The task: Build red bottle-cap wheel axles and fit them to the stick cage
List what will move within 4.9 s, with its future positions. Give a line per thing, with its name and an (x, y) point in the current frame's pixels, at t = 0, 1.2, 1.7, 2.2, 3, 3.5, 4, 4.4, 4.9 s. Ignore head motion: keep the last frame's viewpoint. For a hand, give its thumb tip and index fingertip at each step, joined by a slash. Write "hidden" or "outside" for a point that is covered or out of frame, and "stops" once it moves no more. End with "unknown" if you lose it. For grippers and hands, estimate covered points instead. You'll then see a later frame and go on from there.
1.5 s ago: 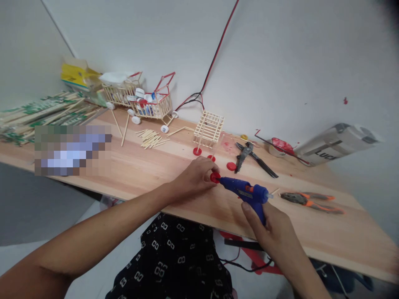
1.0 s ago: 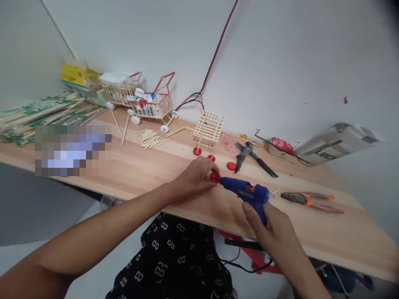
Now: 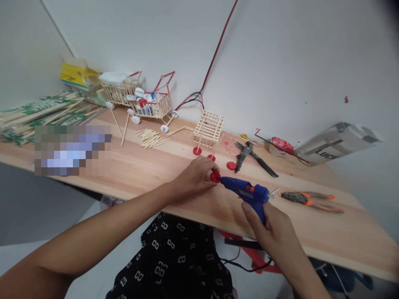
blue hot glue gun: (251, 194) (255, 192) (267, 203) (349, 203) (327, 202) (326, 196) stops
red bottle cap: (215, 177) (215, 177) (215, 175) (216, 173) (216, 174) (210, 162) (174, 140) (174, 140) (172, 137)
wooden stick axle with red cap wheel: (197, 150) (197, 150) (197, 150) (197, 150) (197, 150) (197, 150) (197, 150) (196, 150) (194, 124)
left hand: (217, 181)/(219, 176) (216, 181)/(219, 176) (214, 179)/(218, 173) (215, 178)/(220, 171) (215, 179)/(220, 171) (209, 168)/(213, 158) (177, 144)/(177, 136) (175, 144)/(176, 136) (172, 142)/(173, 134)
right hand: (244, 204)/(250, 216) (249, 204)/(247, 210) (264, 213)/(263, 202) (334, 208)/(344, 210) (323, 209)/(332, 202) (366, 197)/(366, 190) (210, 141)/(205, 143) (200, 140)/(200, 143) (213, 108)/(217, 120)

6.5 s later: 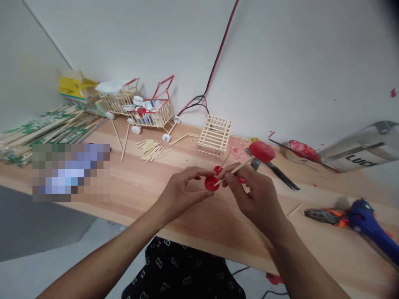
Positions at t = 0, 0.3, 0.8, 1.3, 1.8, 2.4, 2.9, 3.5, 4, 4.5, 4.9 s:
red bottle cap: (212, 184) (212, 184) (212, 185) (212, 186) (213, 187) (212, 187) (212, 186) (214, 180) (215, 155) (214, 155) (214, 165)
wooden stick axle with red cap wheel: (261, 152) (259, 153) (257, 153) (253, 154) (247, 155) (245, 156) (242, 156) (243, 143) (243, 116) (249, 121) (249, 131)
left hand: (214, 193)/(215, 175) (214, 194)/(215, 176) (213, 195)/(215, 177) (213, 196)/(215, 178) (213, 196)/(215, 179) (213, 196)/(215, 179) (213, 195)/(215, 179) (217, 188)/(217, 171) (217, 164)/(219, 148) (215, 164)/(217, 147) (217, 172)/(219, 155)
right hand: (226, 176)/(222, 179) (226, 177)/(222, 180) (225, 178)/(220, 181) (222, 178)/(219, 185) (221, 178)/(217, 187) (220, 178)/(219, 189) (219, 177)/(218, 189) (222, 167)/(222, 179) (224, 142)/(224, 155) (223, 143)/(223, 153) (223, 152)/(224, 164)

